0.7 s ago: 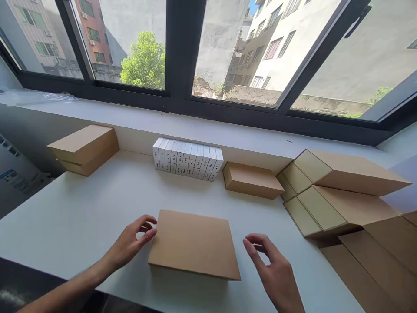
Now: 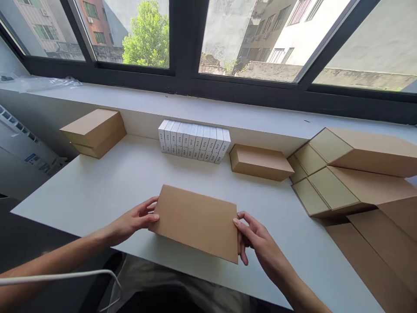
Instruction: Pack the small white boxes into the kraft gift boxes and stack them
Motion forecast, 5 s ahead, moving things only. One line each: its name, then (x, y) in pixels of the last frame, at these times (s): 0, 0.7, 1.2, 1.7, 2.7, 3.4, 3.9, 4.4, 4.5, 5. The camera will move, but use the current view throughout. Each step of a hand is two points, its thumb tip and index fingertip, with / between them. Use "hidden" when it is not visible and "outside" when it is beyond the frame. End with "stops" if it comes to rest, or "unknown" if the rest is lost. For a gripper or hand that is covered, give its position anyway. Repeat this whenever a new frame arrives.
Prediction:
kraft gift box: (197, 223) (198, 227) (213, 213) (203, 223) (201, 215) (197, 209) (195, 221) stops
small white box: (225, 142) (225, 142) (225, 142) (225, 142) (254, 147) (171, 224) (168, 227) stops
small white box: (219, 157) (219, 157) (219, 157) (219, 157) (219, 157) (219, 157) (219, 157) (222, 154) (223, 155) (211, 192)
left hand: (157, 214)/(164, 198) (166, 207)/(172, 204) (166, 217)/(158, 188) (158, 212)/(159, 193) (182, 160)/(185, 159) (178, 159)/(180, 158) stops
right hand: (232, 218)/(232, 228) (233, 222)/(231, 235) (229, 249)/(222, 232) (218, 244)/(201, 231) (259, 151)/(265, 140) (183, 233)/(172, 223) (200, 192)/(190, 188) (219, 150)/(222, 149) (224, 149)/(226, 150) (229, 185)/(225, 179)

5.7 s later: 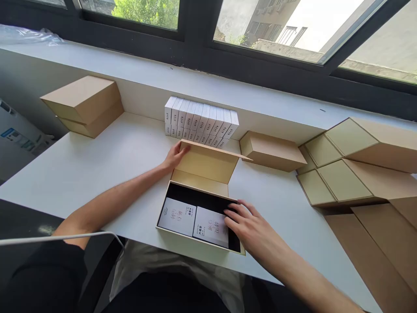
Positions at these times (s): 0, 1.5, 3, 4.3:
small white box: (212, 227) (220, 232) (220, 232) hidden
small white box: (233, 122) (266, 134) (177, 217) (177, 217)
small white box: (223, 140) (223, 140) (227, 141) (204, 224)
right hand: (235, 220)/(227, 226) (284, 132)/(280, 125) (229, 135)/(232, 133) (202, 230)/(198, 225)

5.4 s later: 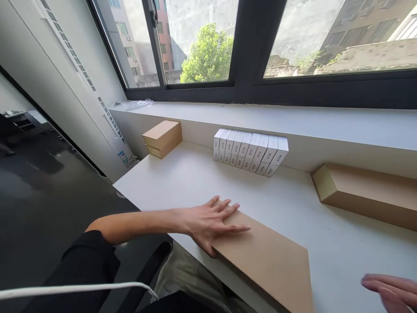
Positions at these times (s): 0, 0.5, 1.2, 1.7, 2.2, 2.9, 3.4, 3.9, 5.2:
kraft gift box: (264, 256) (170, 130) (163, 127) stops
kraft gift box: (368, 195) (368, 195) (368, 195) (405, 207) (378, 229) (288, 262) (280, 252) (285, 232) (253, 229)
small white box: (281, 150) (281, 150) (281, 150) (281, 150) (281, 150) (281, 150) (281, 150) (281, 150) (273, 262)
left hand: (218, 262)/(252, 229) (163, 137)/(159, 123) (190, 154)/(189, 154) (230, 203)/(224, 207) (235, 203)/(231, 208) (214, 238)/(217, 229) (205, 244)/(222, 233) (229, 215)/(232, 202) (231, 194)/(235, 190)

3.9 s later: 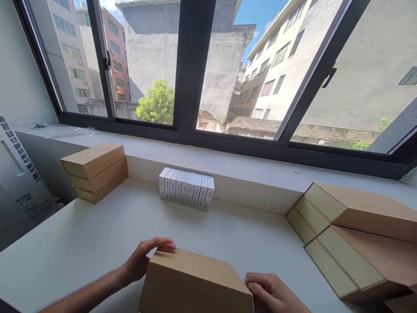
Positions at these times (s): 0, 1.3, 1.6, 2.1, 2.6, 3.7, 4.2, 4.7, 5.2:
kraft gift box: (195, 285) (185, 285) (185, 287) (192, 294) (189, 288) (187, 292) (187, 289) (190, 299) (188, 298)
small white box: (210, 188) (202, 309) (201, 312) outside outside hidden hidden hidden hidden
small white box: (207, 204) (207, 204) (207, 204) (207, 204) (212, 202) outside outside outside outside
left hand: (164, 263)/(169, 243) (169, 233)/(174, 226) (169, 232)/(174, 226) (173, 231)/(176, 227) (174, 231)/(178, 227) (170, 230)/(173, 225) (172, 230)/(176, 226) stops
right hand: (242, 265)/(253, 286) outside outside/(192, 307) (216, 202)/(213, 210) (214, 203)/(217, 198) outside outside (195, 187)/(201, 176) (215, 187)/(219, 180)

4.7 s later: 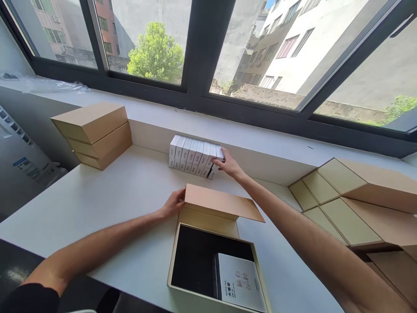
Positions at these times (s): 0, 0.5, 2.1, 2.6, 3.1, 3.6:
kraft gift box: (215, 256) (214, 255) (214, 256) (210, 251) (211, 252) (210, 248)
small white box: (219, 156) (235, 159) (186, 267) (186, 267) (186, 267) hidden
small white box: (212, 172) (212, 172) (217, 173) (278, 216) (294, 235) (186, 264)
right hand: (213, 158)/(218, 147) (242, 159)/(244, 152) (220, 181)/(221, 166) (286, 225)/(287, 210) (315, 242)/(321, 226) (194, 260)/(192, 250)

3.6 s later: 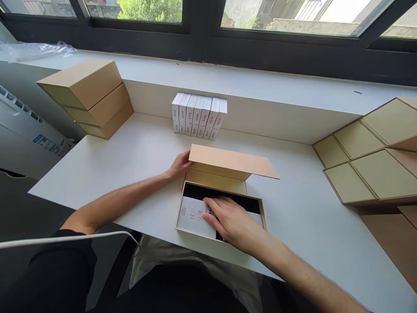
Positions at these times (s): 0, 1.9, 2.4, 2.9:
kraft gift box: (222, 204) (153, 139) (69, 47) (72, 49)
left hand: (199, 159)/(199, 154) (144, 160)/(144, 128) (55, 7)/outside (131, 110)/(129, 113)

